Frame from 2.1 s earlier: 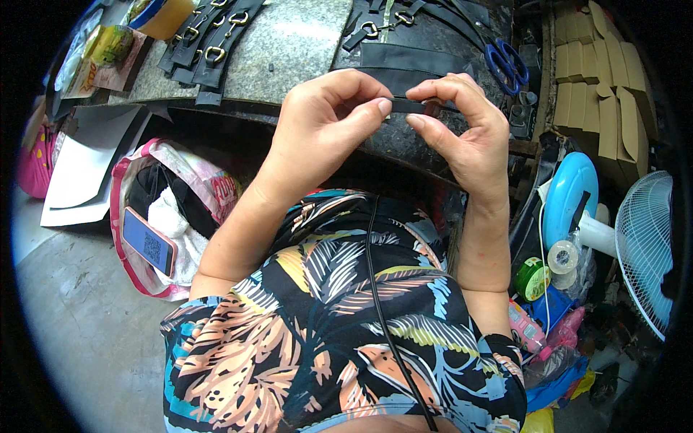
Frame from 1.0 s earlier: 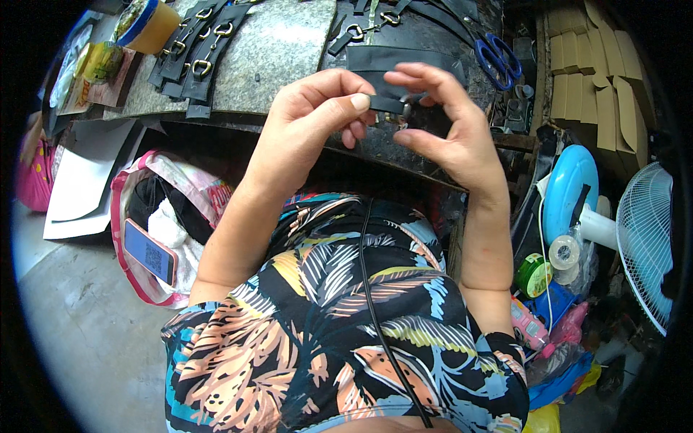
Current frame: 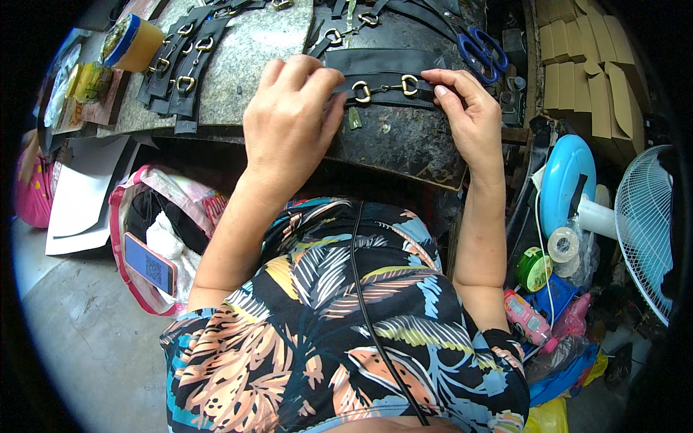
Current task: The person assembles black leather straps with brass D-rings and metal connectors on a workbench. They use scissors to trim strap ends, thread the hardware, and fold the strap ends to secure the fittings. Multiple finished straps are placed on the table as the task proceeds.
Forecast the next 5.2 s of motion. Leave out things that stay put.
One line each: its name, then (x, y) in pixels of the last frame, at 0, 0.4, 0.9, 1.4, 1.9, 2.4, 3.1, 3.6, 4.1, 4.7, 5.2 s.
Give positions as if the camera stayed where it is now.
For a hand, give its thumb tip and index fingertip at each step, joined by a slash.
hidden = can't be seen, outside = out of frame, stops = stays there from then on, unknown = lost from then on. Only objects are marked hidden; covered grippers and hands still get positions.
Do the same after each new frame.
brass D-ring connector with black tabs: (384, 89) (384, 88) (386, 88) (384, 88) (378, 91) (374, 88) (375, 87) (369, 92) (332, 86) (349, 84) (354, 96)
wide black leather strip: (384, 90) (384, 90) (384, 90) (384, 90) (384, 90) (384, 90) (378, 90) (359, 90) (335, 97) (356, 91) (359, 91)
left hand: (337, 96)/(334, 82) (334, 101)/(334, 92) (330, 99)/(334, 80) (334, 100)/(331, 90) (324, 90)/(328, 80) (326, 92)/(330, 83) (328, 92)/(330, 78) (314, 93)/(326, 69) (306, 88)/(313, 65) (333, 92)/(332, 73) (345, 92)/(343, 56)
right hand: (434, 87)/(427, 72) (424, 94)/(423, 78) (431, 89)/(427, 74) (427, 91)/(422, 75) (421, 88)/(422, 83) (419, 82)/(424, 76) (438, 88)/(438, 75) (379, 90)/(375, 73) (344, 92)/(347, 81) (356, 90)/(362, 83) (355, 96)/(373, 92)

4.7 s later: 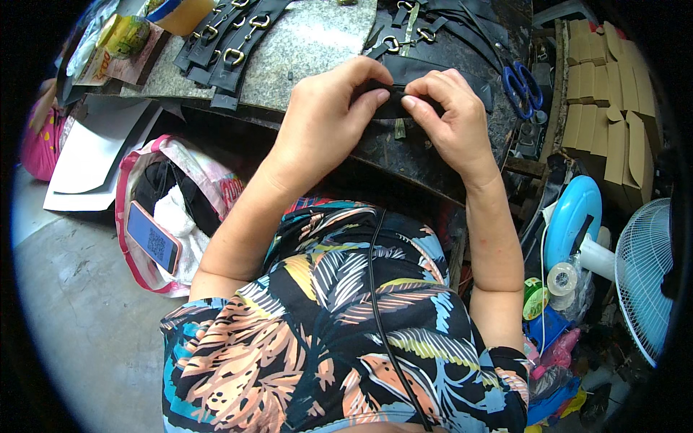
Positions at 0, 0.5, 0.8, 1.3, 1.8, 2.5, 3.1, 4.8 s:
brass D-ring connector with black tabs: (398, 94) (404, 107) hidden hidden hidden hidden (434, 112) hidden
wide black leather strip: (417, 104) (423, 105) (420, 97) (425, 96) (433, 91) (424, 94) (423, 95) (437, 101)
left hand: (384, 98)/(385, 79) (397, 101)/(401, 66) (396, 105)/(401, 68) (398, 103)/(405, 75) (403, 101)/(407, 75) (409, 89)/(413, 84) (406, 82)/(415, 84) (398, 104)/(408, 94)
right hand: (404, 101)/(410, 95) (404, 107)/(420, 107) (402, 107)/(409, 88) (404, 99)/(421, 96) (410, 93)/(424, 90) (419, 85)/(422, 92) (431, 82)/(424, 86) (419, 102)/(415, 96)

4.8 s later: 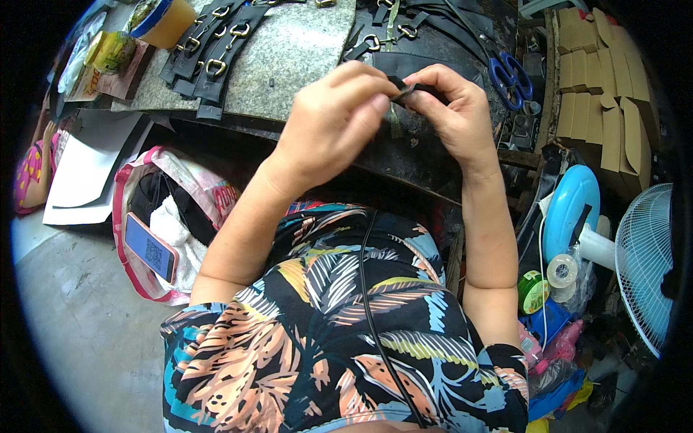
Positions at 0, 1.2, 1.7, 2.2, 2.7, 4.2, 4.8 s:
brass D-ring connector with black tabs: hidden (413, 100) (424, 107) (415, 109) (421, 111) (415, 120) (433, 116)
wide black leather strip: (417, 92) (406, 95) (419, 97) (427, 103) (429, 103) (416, 115) (447, 102)
left hand: (380, 98)/(389, 88) (389, 89)/(396, 61) (399, 92)/(395, 62) (395, 99)/(392, 88) (401, 101)/(397, 92) (361, 130)/(367, 112) (418, 122)/(428, 91)
right hand: (402, 95)/(399, 89) (416, 74)/(409, 65) (419, 108)/(413, 94) (409, 110)/(406, 96) (418, 109)/(411, 95) (461, 122)/(468, 119) (451, 117)/(460, 110)

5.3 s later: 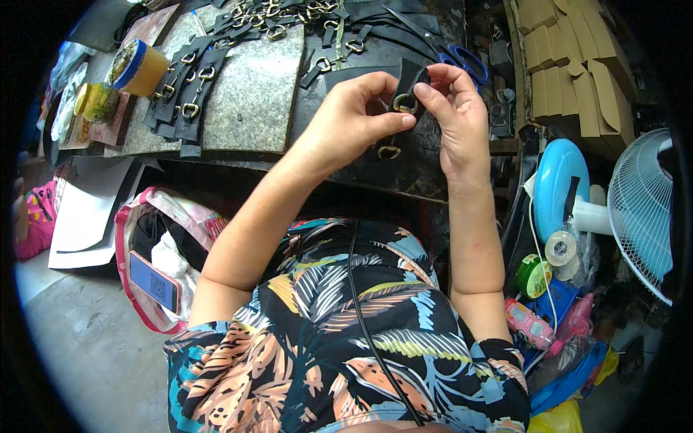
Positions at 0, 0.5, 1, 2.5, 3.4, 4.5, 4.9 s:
brass D-ring connector with black tabs: (397, 127) (399, 117) (389, 126) hidden (409, 139) hidden hidden
wide black leather strip: (405, 84) (408, 81) (366, 70) (393, 84) (394, 110) (410, 144) (411, 147)
left hand: (411, 125)/(406, 107) (392, 82)/(402, 88) (349, 66)/(359, 77) (375, 97)/(374, 88) (372, 91)/(379, 91) (388, 145)/(403, 123) (391, 151)/(397, 136)
right hand: (412, 87)/(419, 71) (396, 77)/(393, 68) (382, 104)/(389, 94) (381, 88)/(390, 95) (396, 83)/(395, 91) (431, 145)/(440, 131) (424, 140)/(421, 134)

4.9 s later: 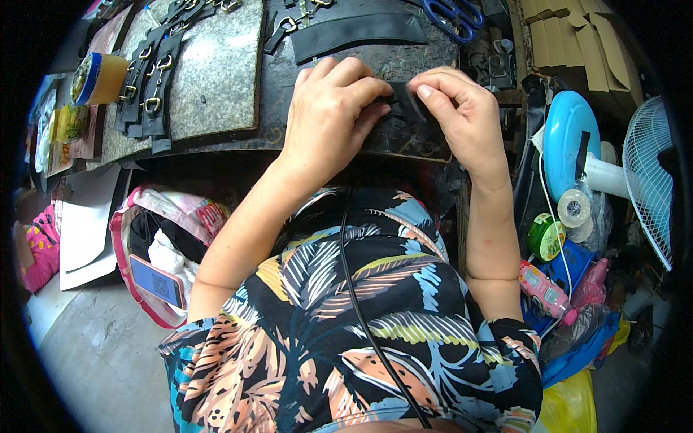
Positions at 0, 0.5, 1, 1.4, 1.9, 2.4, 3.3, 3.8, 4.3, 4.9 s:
brass D-ring connector with black tabs: hidden hidden (358, 102) (352, 96) (351, 93) (351, 96) (358, 106) (360, 101) (393, 96) (406, 58)
wide black leather strip: (401, 102) (399, 104) (358, 97) (352, 96) (349, 98) (359, 99) (362, 98) (359, 100) (381, 97) (393, 75)
left hand: (378, 109)/(383, 91) (379, 109)/(387, 91) (332, 104)/(341, 79) (327, 105)/(324, 85) (300, 116)/(301, 90) (304, 109)/(303, 85) (294, 104)/(290, 90) (299, 105)/(293, 95) (325, 100)/(328, 86) (360, 75)/(352, 65)
right hand: (415, 92)/(411, 86) (413, 95)/(425, 94) (413, 109)/(406, 98) (386, 105)/(386, 80) (388, 103)/(382, 82) (423, 98)/(422, 79) (447, 88)/(430, 71) (431, 85)/(424, 75) (421, 78)/(415, 71) (369, 94)/(379, 75)

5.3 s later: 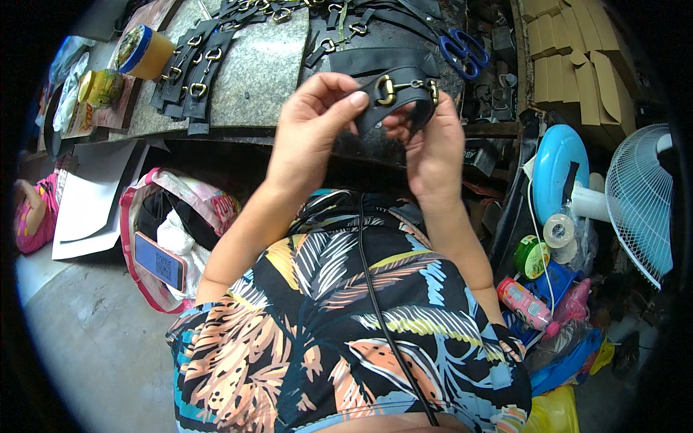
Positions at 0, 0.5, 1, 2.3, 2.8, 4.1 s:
brass D-ring connector with black tabs: (413, 86) (377, 112) (377, 114) (269, 63) (283, 59) (371, 87)
wide black leather strip: (403, 89) (375, 113) (373, 112) (271, 59) (289, 57) (373, 85)
wide black leather strip: (383, 60) (383, 60) (383, 60) (383, 60) (385, 61) (382, 127)
left hand: (361, 98)/(356, 91) (330, 110)/(329, 96) (342, 127)/(336, 114) (274, 85)/(247, 52) (274, 81)/(268, 50) (356, 90)/(360, 75)
right hand: (419, 101)/(418, 95) (421, 113)/(425, 100) (418, 121)/(417, 113) (434, 114)/(433, 101) (419, 83)/(410, 55) (418, 80)/(429, 76)

